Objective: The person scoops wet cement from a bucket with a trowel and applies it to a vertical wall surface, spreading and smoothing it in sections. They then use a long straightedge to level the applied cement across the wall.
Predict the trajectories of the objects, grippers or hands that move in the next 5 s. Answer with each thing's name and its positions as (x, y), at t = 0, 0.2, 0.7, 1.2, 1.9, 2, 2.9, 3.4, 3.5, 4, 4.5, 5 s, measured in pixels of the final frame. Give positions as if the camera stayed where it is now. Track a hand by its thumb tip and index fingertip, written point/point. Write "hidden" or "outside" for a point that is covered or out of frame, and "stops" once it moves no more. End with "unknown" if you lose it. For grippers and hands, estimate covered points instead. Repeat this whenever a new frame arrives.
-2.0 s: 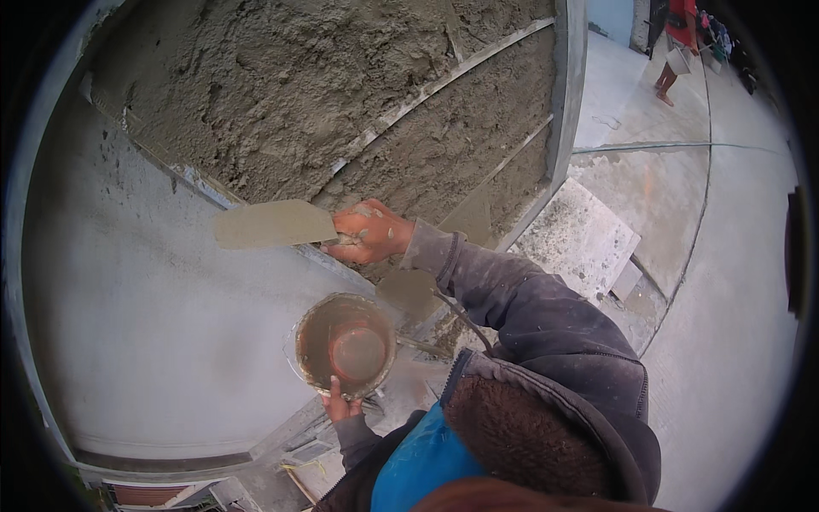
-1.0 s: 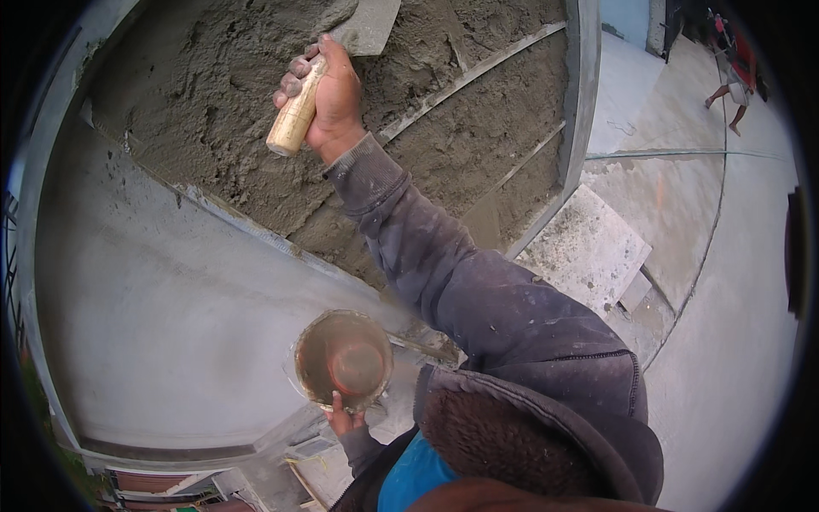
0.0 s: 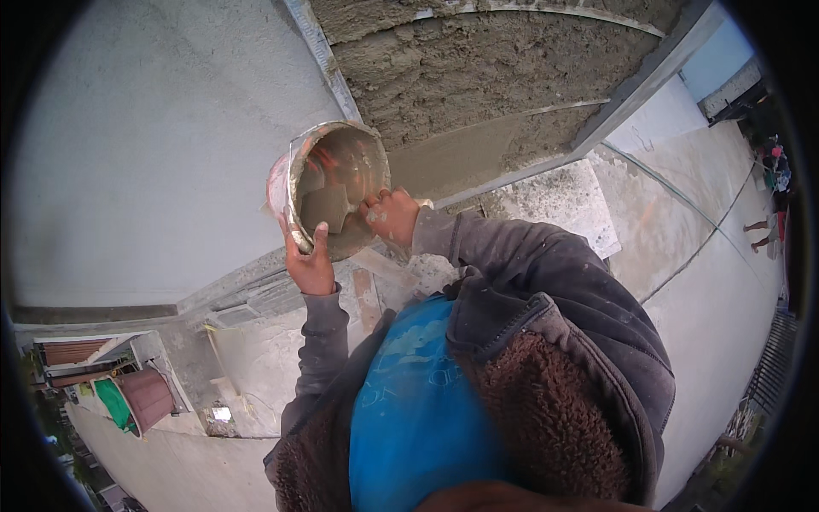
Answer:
metal trowel with wooden handle: (333, 207) (360, 146) (380, 205) (380, 235) (554, 59) (409, 69) (455, 6) (483, 20) (489, 51) outside (508, 52) (490, 10)
cement-coated orange bucket: (330, 189) (330, 183) (354, 183) (375, 176) (313, 237) (315, 236) (337, 227) (329, 237) (325, 240) (332, 223) (345, 219) (351, 224)
left hand: (326, 227)/(294, 214) (333, 224)/(297, 208) (336, 217)/(308, 202) (350, 217)/(331, 200) (285, 266)/(284, 262) (286, 270)/(285, 265) (316, 256)/(309, 257) (305, 265)/(297, 266) (302, 272)/(295, 271) (307, 252)/(302, 251) (319, 245)/(315, 246) (326, 249)/(322, 250)
right hand: (379, 222)/(375, 211) (376, 195)/(382, 183) (409, 234)/(422, 227) (404, 245)/(411, 268) (499, 40)/(504, 44) (416, 114)/(423, 104) (454, 44)/(463, 43) (485, 55)/(483, 57) (490, 82)/(485, 87) (498, 30)/(505, 32) (517, 81)/(507, 88) (501, 40)/(498, 46)

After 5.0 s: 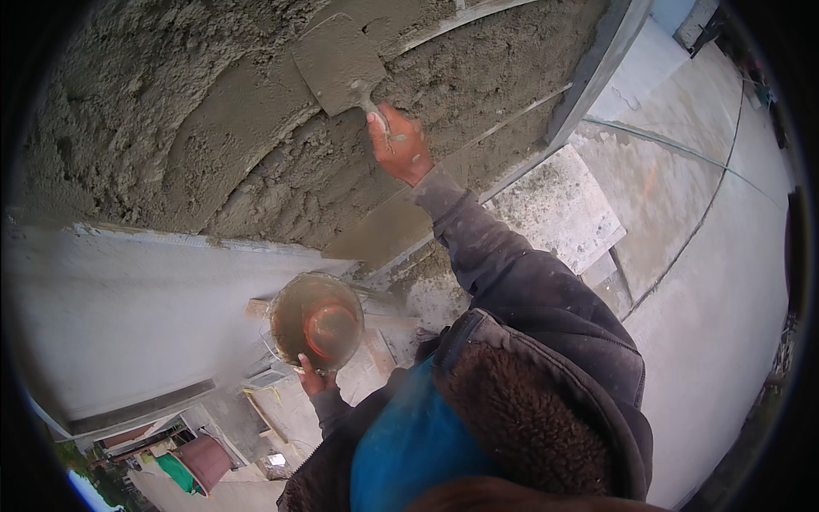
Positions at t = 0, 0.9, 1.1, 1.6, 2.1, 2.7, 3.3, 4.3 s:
metal trowel with wooden handle: (348, 77) (405, 63) (373, 123) (260, 138) (412, 25) (436, 39) (168, 146) outside
cement-coated orange bucket: (316, 323) (309, 314) (311, 314) (309, 325) (313, 311) (314, 306) (303, 340) (306, 333)
left hand: (298, 356)/(299, 350) (291, 348)/(290, 343) (293, 346)/(292, 339) (293, 357)/(292, 352) (294, 342)/(292, 337) (297, 341)/(294, 334) (293, 375)/(292, 367) (295, 364)/(292, 358)
right hand: (372, 117)/(378, 118) (410, 109)/(416, 107) (399, 154)/(394, 167) (292, 173)/(302, 191) (423, 66)/(432, 75) (438, 72)/(426, 94) (186, 192)/(203, 198) outside/(396, 12)

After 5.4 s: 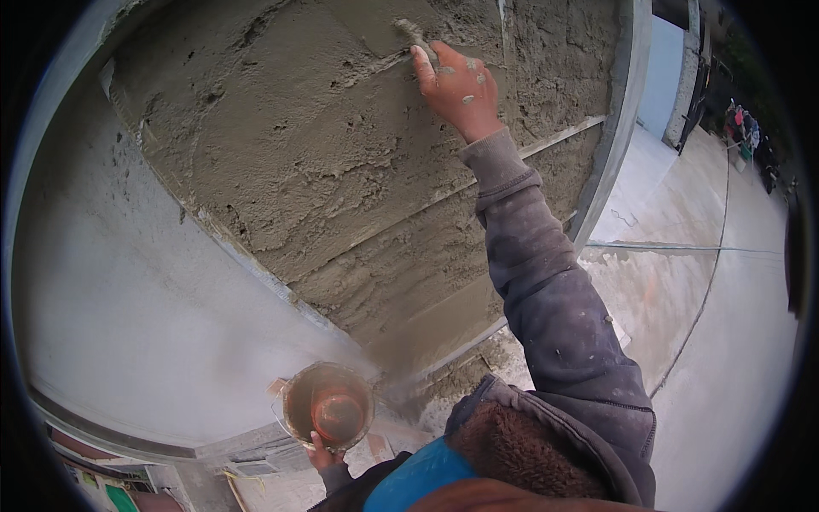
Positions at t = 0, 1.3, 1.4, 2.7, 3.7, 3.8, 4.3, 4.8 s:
metal trowel with wooden handle: (390, 20) (240, 134) (250, 106) (437, 39) (365, 336) (360, 402) (337, 379) (367, 410)
cement-coated orange bucket: (328, 406) (332, 418) (330, 416) (335, 407) (345, 398) (340, 399) (345, 400) (346, 393)
left hand: (313, 433)/(307, 429) (316, 443)/(311, 439) (315, 442)/(310, 438) (321, 435)/(317, 433) (330, 430)/(320, 424) (333, 427)/(321, 421) (342, 422)/(327, 417) (354, 422)/(319, 414)
right hand: (415, 56)/(430, 54) (273, 170)/(293, 156) (287, 141)/(307, 128) outside/(470, 5) (389, 348)/(402, 371) (381, 398)/(394, 404) (380, 396)/(373, 386) (380, 413)/(378, 393)

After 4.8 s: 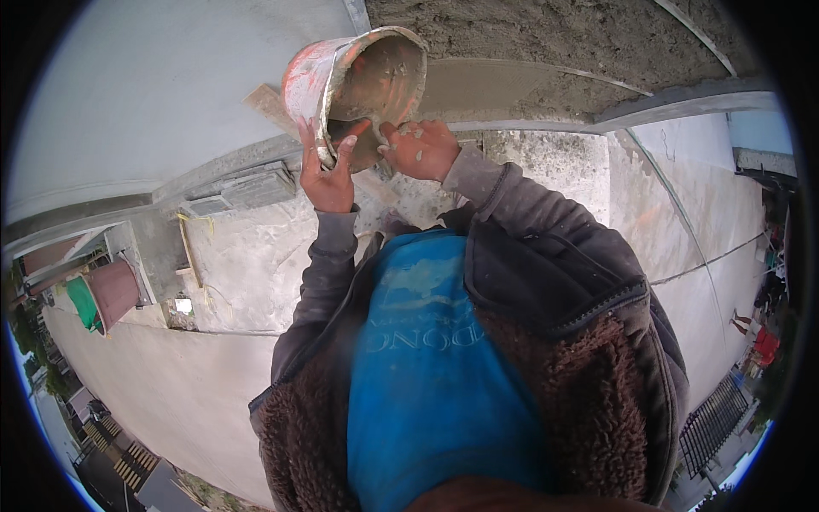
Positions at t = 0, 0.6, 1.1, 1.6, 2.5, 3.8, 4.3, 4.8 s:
metal trowel with wooden handle: (369, 132) (384, 113) outside hidden hidden (369, 88) (326, 38) (325, 111)
cement-coated orange bucket: (356, 97) (381, 82) (336, 80) (305, 109) (373, 93) (345, 85) (297, 75) (331, 76)
left hand: (351, 140)/(308, 119) (351, 138)/(325, 114) (294, 115)/(288, 102) (270, 148)/(266, 134) (343, 130)/(330, 124) (349, 127)/(303, 117) (301, 118)/(263, 104) (290, 109)/(284, 98)
right hand: (385, 140)/(390, 115) (397, 131)/(407, 153) (521, 1)/(496, 17) unknown

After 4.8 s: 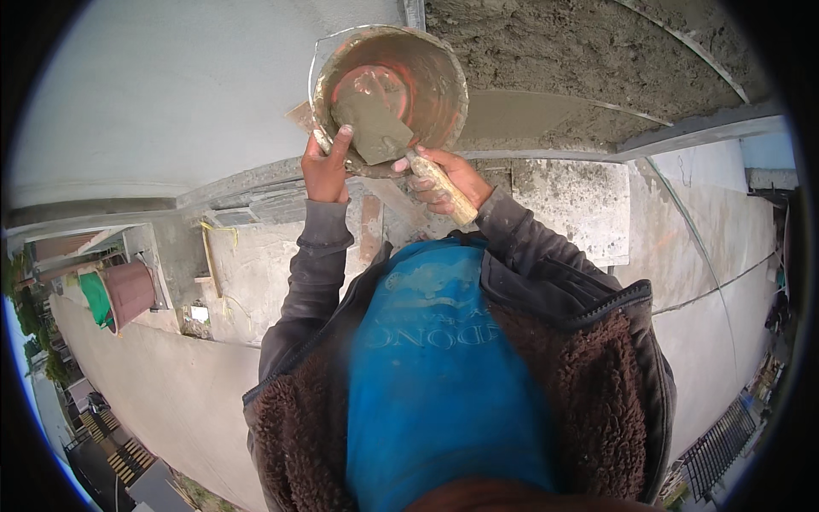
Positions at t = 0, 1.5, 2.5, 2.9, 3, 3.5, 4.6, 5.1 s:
metal trowel with wooden handle: (383, 134) hidden hidden hidden hidden hidden (406, 125) (473, 74)
cement-coated orange bucket: (388, 100) (387, 131) (411, 130) (423, 129) (419, 132) (433, 128) (380, 139) (398, 135)
left hand: (347, 129)/(337, 117) (362, 166)/(350, 160) (388, 160)/(372, 156) (398, 162)/(379, 156) (398, 163)/(379, 156) (405, 155)/(391, 145) (364, 169)/(348, 156) (375, 169)/(365, 158)

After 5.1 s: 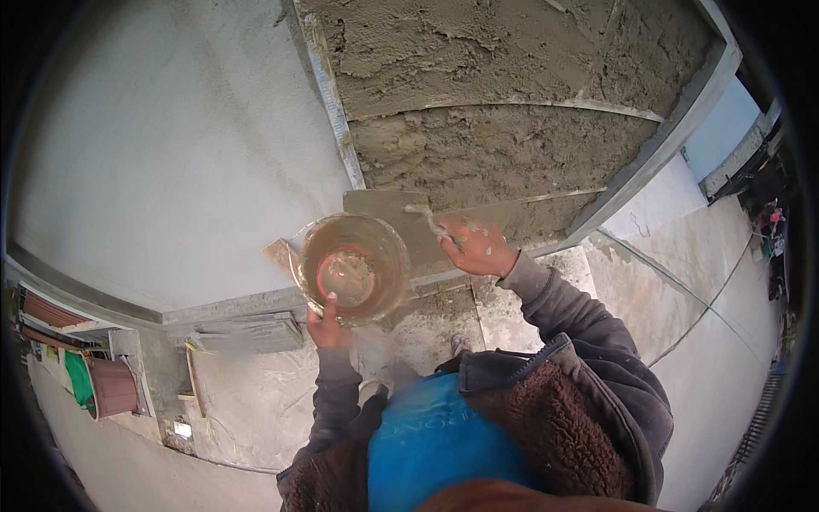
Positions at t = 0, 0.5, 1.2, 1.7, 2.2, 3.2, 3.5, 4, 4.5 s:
metal trowel with wooden handle: (399, 209) (384, 116) outside (491, 87) (480, 64) (432, 8) (383, 127) (340, 270) (363, 218)
cement-coated orange bucket: (352, 268) (380, 272) (375, 274) (356, 286) (336, 299) (346, 297) (348, 291) (344, 250) (346, 245)
left hand: (335, 297)/(327, 288) (363, 303)/(349, 296) (359, 305)/(346, 297) (342, 313)/(329, 306) (319, 328)/(308, 322) (331, 325)/(322, 319) (335, 317)/(324, 309) (342, 286)/(319, 276) (349, 282)/(315, 270)
right hand: (439, 244)/(440, 218) (419, 102)/(420, 83) outside (529, 103)/(512, 94) (496, 113)/(495, 112) (442, 8)/outside outside (381, 287)/(372, 268) (392, 271)/(389, 254)

